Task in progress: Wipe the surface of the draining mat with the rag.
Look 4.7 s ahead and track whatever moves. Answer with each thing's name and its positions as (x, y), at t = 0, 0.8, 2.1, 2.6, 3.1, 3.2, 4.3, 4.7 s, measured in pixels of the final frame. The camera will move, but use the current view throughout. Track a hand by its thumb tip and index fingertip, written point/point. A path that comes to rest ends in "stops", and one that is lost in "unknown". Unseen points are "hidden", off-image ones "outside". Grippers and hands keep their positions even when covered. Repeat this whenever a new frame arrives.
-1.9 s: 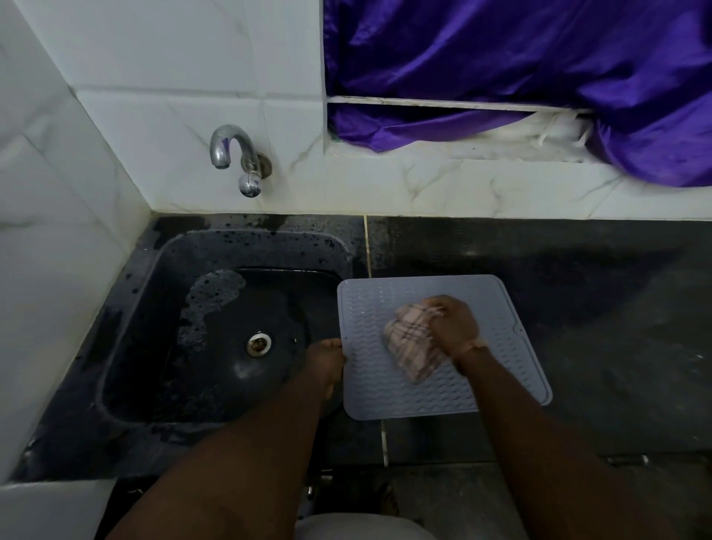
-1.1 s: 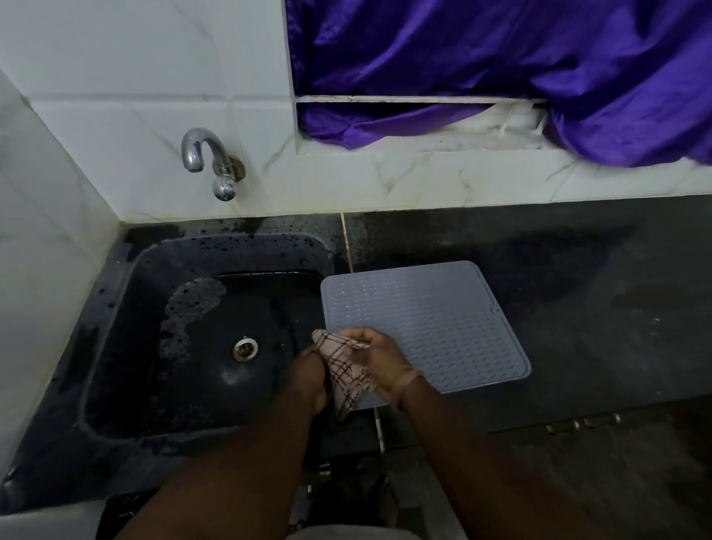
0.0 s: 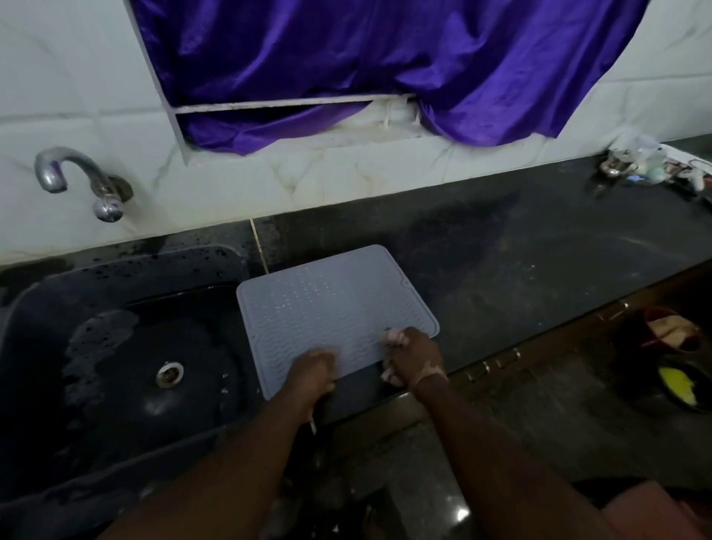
pink checkered rag: (395, 354) (323, 388) (326, 376) (427, 327) (321, 382) (300, 383) (395, 313) (306, 356)
left hand: (333, 354)/(341, 356) (286, 384)/(287, 368) (287, 395)/(293, 377) (279, 396)/(282, 368) (286, 390)/(292, 378) (285, 390)/(288, 383) (277, 396)/(284, 368) (280, 394)/(281, 375)
right hand: (396, 346)/(392, 346) (328, 380)/(324, 375) (329, 364)/(324, 361) (429, 319)/(429, 317) (322, 365)/(316, 360) (303, 370)/(302, 368) (399, 302)/(401, 294) (302, 342)/(304, 342)

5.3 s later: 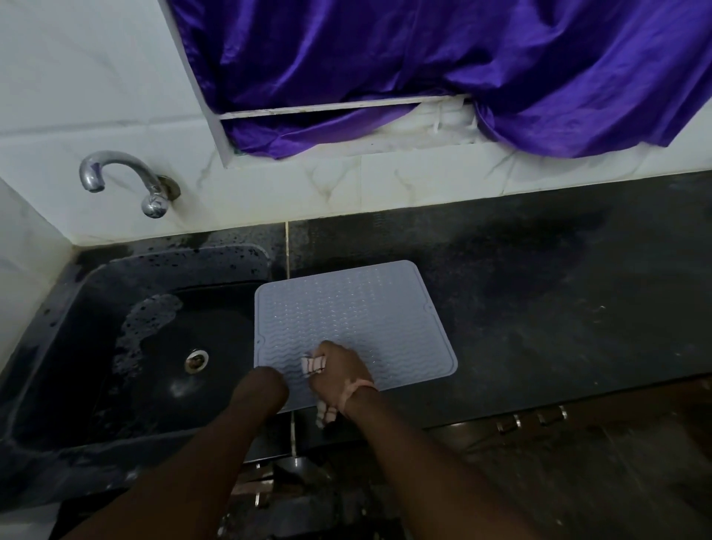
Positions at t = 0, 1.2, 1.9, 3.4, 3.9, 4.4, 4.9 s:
pink checkered rag: (318, 376) (407, 350) hidden (431, 342) (348, 353) (359, 369) (270, 379)
left hand: (275, 381)/(276, 379) (370, 358)/(379, 362) (350, 371)/(350, 344) (311, 352)/(322, 339) (270, 390)/(264, 385) (259, 396)/(257, 391) (256, 397)/(260, 388)
right hand: (313, 375)/(314, 366) (400, 348)/(408, 362) (388, 339)/(387, 339) (432, 323)/(438, 312) (353, 357)/(354, 352) (374, 346)/(377, 344) (268, 385)/(276, 378)

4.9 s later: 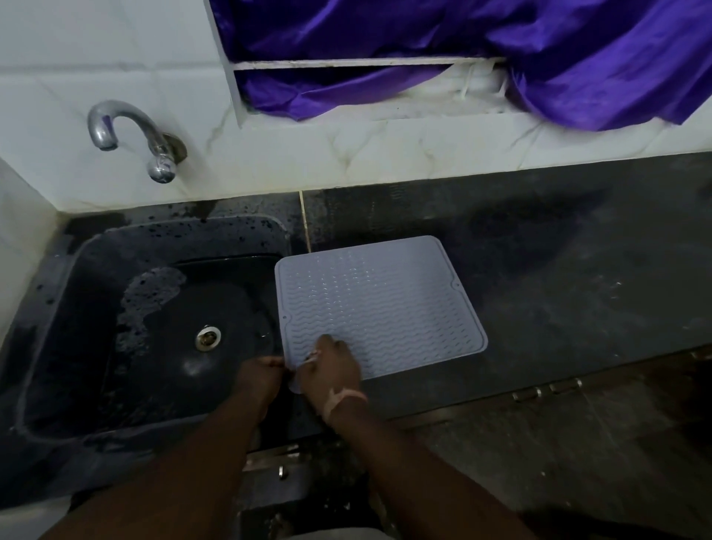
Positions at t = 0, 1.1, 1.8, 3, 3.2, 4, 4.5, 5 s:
pink checkered rag: (311, 359) (400, 364) (410, 354) (418, 334) (436, 307) (419, 304) (284, 345) (374, 357)
left hand: (290, 375)/(292, 366) (319, 378)/(300, 373) (314, 378)/(297, 368) (315, 377)/(289, 367) (281, 368)/(287, 363) (279, 359)/(291, 353) (278, 357)/(291, 354) (285, 360)/(296, 350)
right hand: (311, 364)/(317, 357) (386, 363)/(402, 341) (393, 345)/(411, 329) (414, 320)/(421, 301) (438, 306)/(448, 294) (421, 315)/(431, 295) (286, 344)/(291, 339) (329, 355)/(333, 338)

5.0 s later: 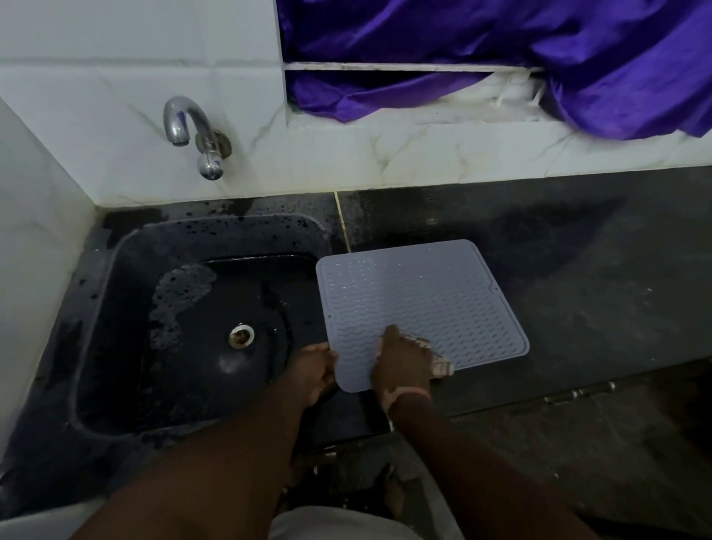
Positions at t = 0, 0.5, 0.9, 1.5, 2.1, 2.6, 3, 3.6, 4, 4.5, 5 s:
pink checkered rag: (429, 357) (433, 314) (403, 336) (430, 359) (440, 363) (450, 347) (444, 381) (442, 369) (406, 383) (446, 374) (497, 357)
left hand: (337, 359)/(347, 349) (318, 341)/(328, 335) (341, 354)/(332, 345) (354, 355)/(352, 334) (359, 355)/(353, 334) (355, 358)/(354, 336) (354, 358)/(354, 335) (358, 360)/(356, 338) (346, 353)/(353, 335) stops
right hand: (384, 355)/(386, 338) (435, 287)/(438, 289) (400, 341)/(408, 334) (417, 346)/(413, 332) (418, 354)/(415, 349) (426, 321)/(414, 314) (416, 347)/(398, 342) (410, 333)/(395, 325) (382, 362)/(369, 359) (414, 347)/(398, 339) (479, 331)/(470, 320)

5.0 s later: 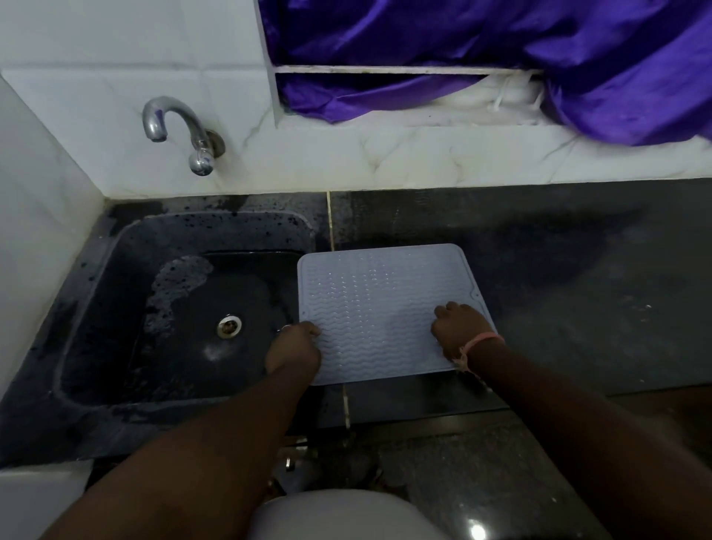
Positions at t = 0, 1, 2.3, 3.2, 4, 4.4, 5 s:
pink checkered rag: (465, 363) (403, 378) (301, 390) (448, 368) (368, 387) (355, 394) (348, 361)
left hand: (313, 352)/(321, 332) (344, 345)/(336, 317) (297, 347)/(311, 341) (346, 339)/(333, 312) (342, 337)/(334, 310) (306, 329)/(310, 326) (296, 326)/(300, 329)
right hand: (448, 336)/(443, 324) (414, 331)/(417, 335) (299, 340)/(301, 348) (466, 314)/(454, 319) (358, 329)/(362, 325) (342, 335)/(346, 329) (346, 313)/(345, 321)

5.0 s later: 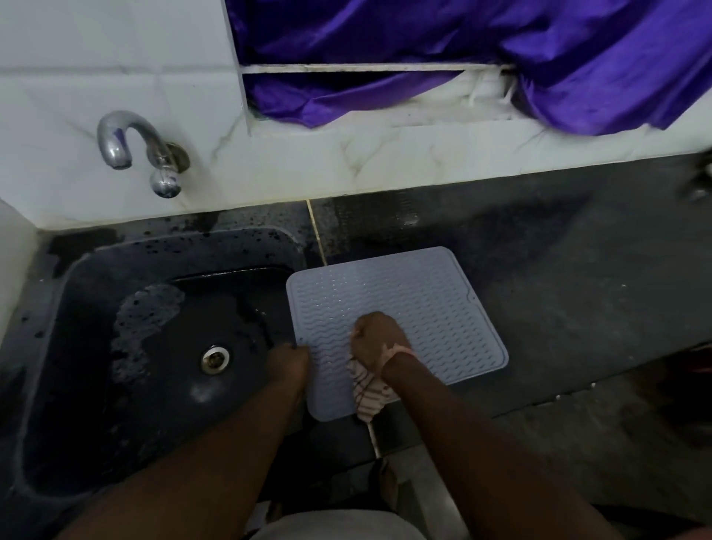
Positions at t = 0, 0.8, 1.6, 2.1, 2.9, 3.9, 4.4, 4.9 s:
pink checkered rag: (369, 387) (459, 365) (387, 370) (373, 383) hidden (372, 350) (376, 355) (413, 339)
left hand: (303, 356)/(307, 357) (345, 347)/(330, 320) (307, 355)/(311, 347) (303, 349)/(299, 346) (338, 343)/(327, 323) (306, 352)/(299, 344) (296, 343)/(292, 331) (407, 327)/(415, 333)
right hand: (359, 337)/(359, 345) (457, 317)/(454, 319) (334, 352)/(336, 346) (357, 336)/(352, 325) (419, 323)/(417, 322) (320, 339)/(326, 334) (376, 314)/(368, 315) (408, 336)/(417, 323)

